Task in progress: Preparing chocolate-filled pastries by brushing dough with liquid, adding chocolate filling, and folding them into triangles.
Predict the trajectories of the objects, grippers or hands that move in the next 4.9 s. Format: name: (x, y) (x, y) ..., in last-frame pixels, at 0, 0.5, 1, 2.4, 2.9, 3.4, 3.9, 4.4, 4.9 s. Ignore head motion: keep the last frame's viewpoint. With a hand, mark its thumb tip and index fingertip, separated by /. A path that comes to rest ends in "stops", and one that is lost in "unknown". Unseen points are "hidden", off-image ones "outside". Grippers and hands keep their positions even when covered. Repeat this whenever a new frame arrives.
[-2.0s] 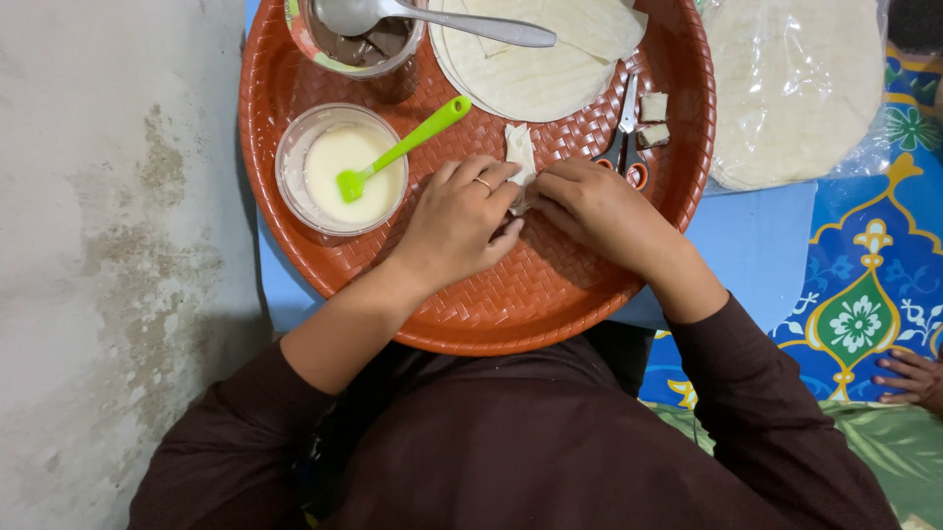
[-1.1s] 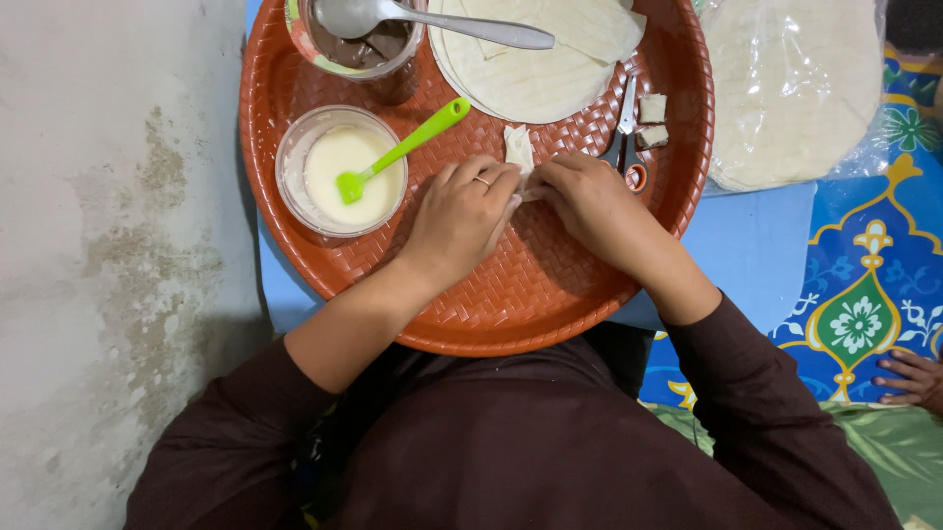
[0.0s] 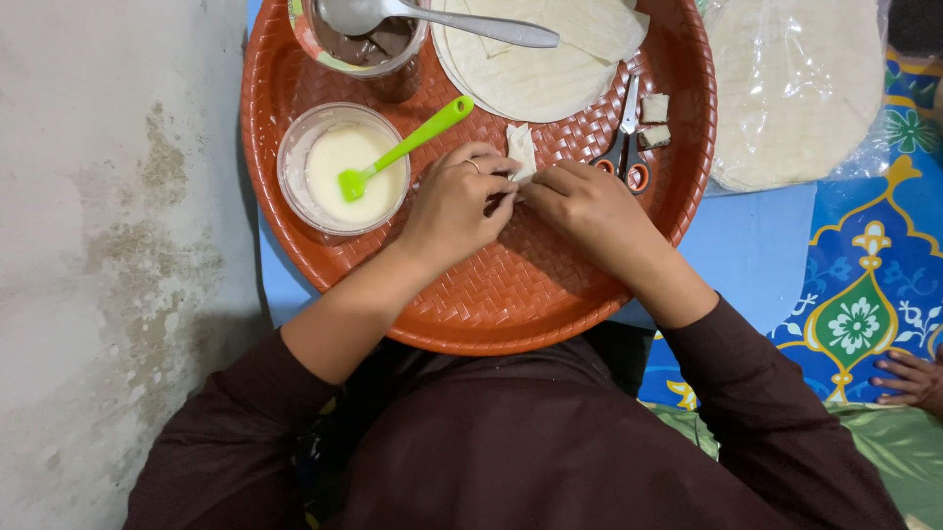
green silicone brush: (404, 147) (404, 147) (404, 147) (404, 147) (404, 147) (404, 147) (372, 185) (378, 177) (391, 171)
small rolled pastry: (522, 159) (521, 156) (521, 153) (520, 158) (525, 166) (520, 189) (531, 176) (535, 173) (544, 172)
left hand: (511, 198)/(515, 192) (514, 193)/(516, 186) (512, 187)/(507, 185) (507, 190)/(508, 177) (499, 191)/(508, 179) (515, 199)/(513, 189) (414, 202)/(401, 173) (453, 190)/(448, 182) (494, 195)/(481, 188)
right hand: (533, 194)/(533, 194) (531, 181)/(535, 178) (528, 176)/(535, 176) (526, 182)/(533, 179) (527, 197)/(528, 191) (521, 157)/(527, 106) (379, 184)/(374, 178) (405, 157)/(392, 148) (423, 130)/(438, 142)

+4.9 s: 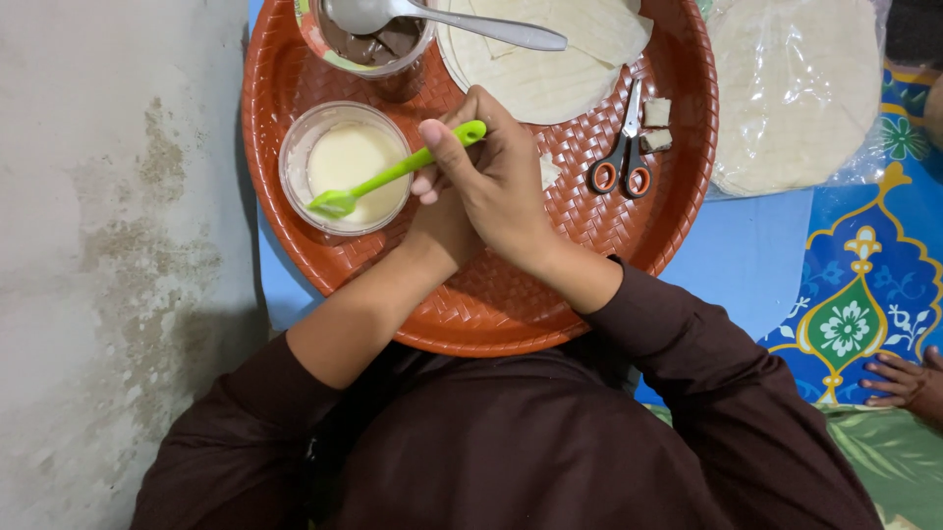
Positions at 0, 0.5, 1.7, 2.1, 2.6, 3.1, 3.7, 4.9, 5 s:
green silicone brush: (396, 169) (454, 134) (666, 148) (664, 150) (671, 146) (648, 150) (417, 159) stops
small rolled pastry: (547, 174) hidden (536, 181) (534, 181) (535, 181) (538, 180) (533, 178) stops
left hand: (496, 195)/(482, 188) (509, 205)/(508, 192) (517, 197)/(518, 177) (515, 196)/(516, 175) (517, 196)/(518, 176) (519, 199)/(518, 178) (522, 203)/(508, 194) (510, 209)/(515, 202) (510, 209)/(515, 202)
right hand: (433, 129)/(447, 142) (560, 73)/(528, 109) (738, 128)/(720, 134) (728, 129)/(713, 136) (737, 122)/(724, 131) (756, 151)/(727, 151) (561, 168)/(535, 110) (543, 206)/(546, 202) (545, 204)/(548, 199)

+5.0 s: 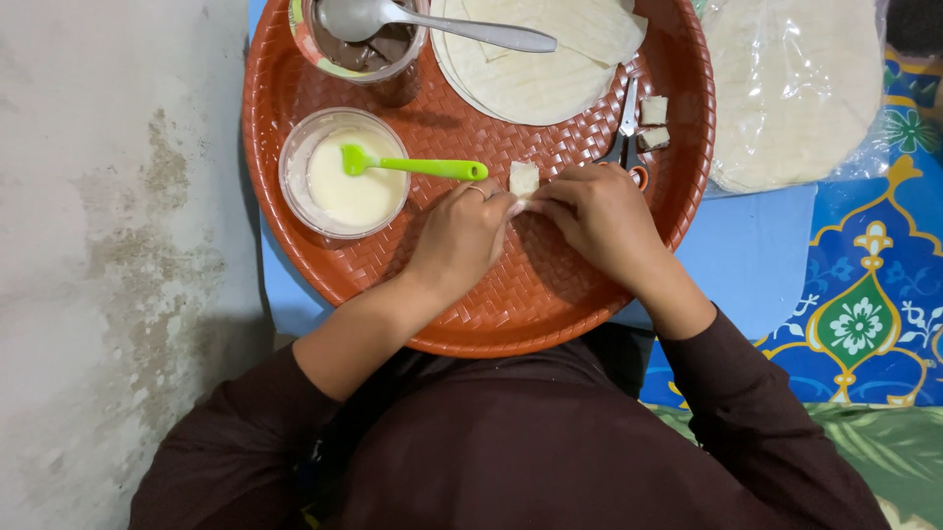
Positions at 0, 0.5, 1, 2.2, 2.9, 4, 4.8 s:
small rolled pastry: (523, 185) (521, 181) (523, 181) (519, 173) (521, 169) (527, 162) (537, 159)
left hand: (505, 211)/(510, 204) (508, 207)/(505, 201) (508, 201)/(505, 188) (506, 184)/(507, 177) (500, 185)/(512, 167) (509, 184)/(513, 150) (519, 163)/(527, 156)
right hand: (539, 205)/(542, 200) (539, 202)/(542, 194) (537, 190)/(540, 190) (536, 162)/(543, 172) (539, 163)/(538, 168) (592, 148)/(584, 117) (569, 147)/(567, 125)

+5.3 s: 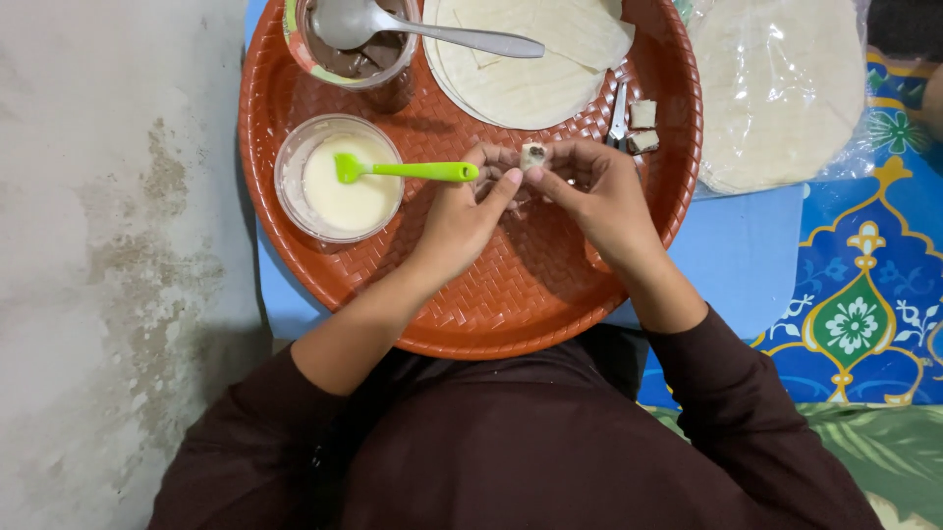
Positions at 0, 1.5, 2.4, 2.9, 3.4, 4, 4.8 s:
small rolled pastry: (533, 158) (545, 188) (675, 95) (653, 114) stops
cut piece of pastry wrapper: (591, 34) (591, 34) (591, 34) (611, 36) (611, 15) (549, 201) (534, 177)
left hand: (517, 174)/(520, 161) (468, 172)/(477, 153) (553, 102)/(570, 37) (567, 63)/(578, 47) (583, 31)/(587, 26) (535, 204)/(537, 174) (510, 204)/(516, 164)
right hand: (529, 175)/(539, 162) (557, 197)/(551, 172) (675, 106)/(712, 59) (666, 118)/(668, 86) (685, 94)/(704, 55) (557, 182)/(560, 115) (558, 154)/(568, 125)

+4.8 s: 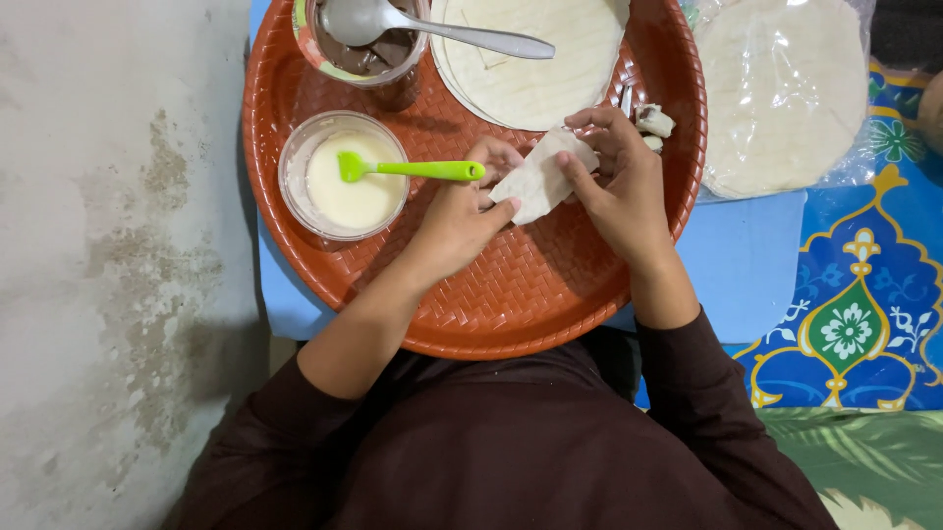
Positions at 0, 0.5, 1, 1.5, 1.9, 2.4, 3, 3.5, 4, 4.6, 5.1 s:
left hand: (515, 203)/(522, 163) (515, 209)/(530, 186) (516, 211)/(533, 179) (515, 209)/(531, 178) (515, 210)/(531, 178) (513, 205)/(530, 173) (514, 209)/(532, 176) (512, 212)/(528, 189) (521, 215)/(544, 184) (522, 217)/(544, 178) (522, 216)/(542, 173)
right hand: (564, 154)/(575, 125) (548, 168)/(552, 133) (548, 163)/(557, 125) (547, 165)/(556, 122) (547, 165)/(557, 118) (550, 168)/(559, 117) (550, 168)/(564, 114) (567, 153)/(582, 109) (574, 148)/(588, 108) (573, 154)/(587, 113) (579, 147)/(594, 107)

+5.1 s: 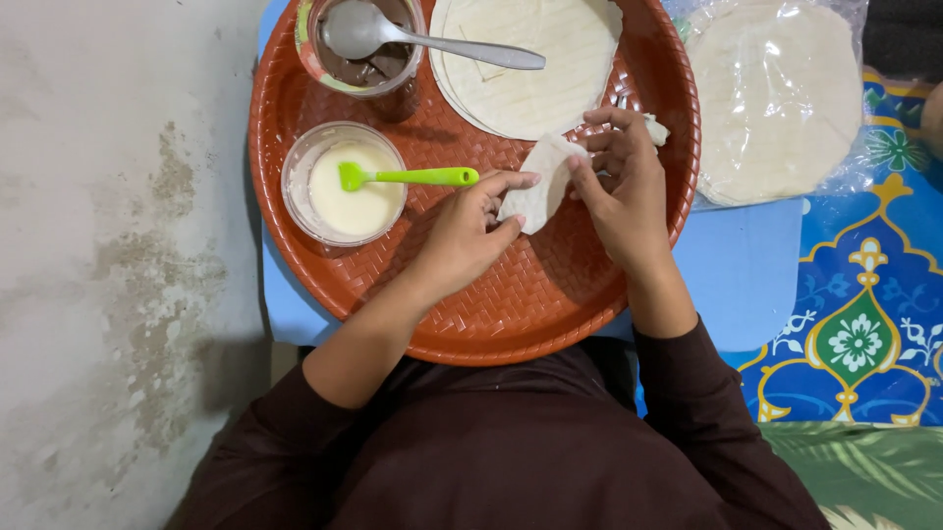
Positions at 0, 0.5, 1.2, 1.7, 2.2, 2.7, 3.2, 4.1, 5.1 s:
metal spoon: (429, 41) (429, 41) (423, 10) (439, 9) (446, 18) (442, 18) (541, 112) (644, 210) (647, 215)
cut piece of pastry wrapper: (541, 184) (534, 203) (536, 203) (535, 203) (534, 201) (534, 201) (543, 207) (547, 220) (548, 221)
left hand: (521, 223)/(540, 181) (515, 240)/(543, 203) (517, 237)/(541, 206) (518, 234)/(542, 204) (539, 223)/(544, 198) (528, 223)/(545, 196) (523, 228)/(543, 188) (535, 218)/(532, 169) (537, 230)/(539, 171)
right hand: (575, 155)/(589, 117) (490, 105)/(504, 18) (426, 35)/(431, 24) (450, 20)/(464, 17) (452, 20)/(468, 10) (466, 5)/(466, 10) unknown

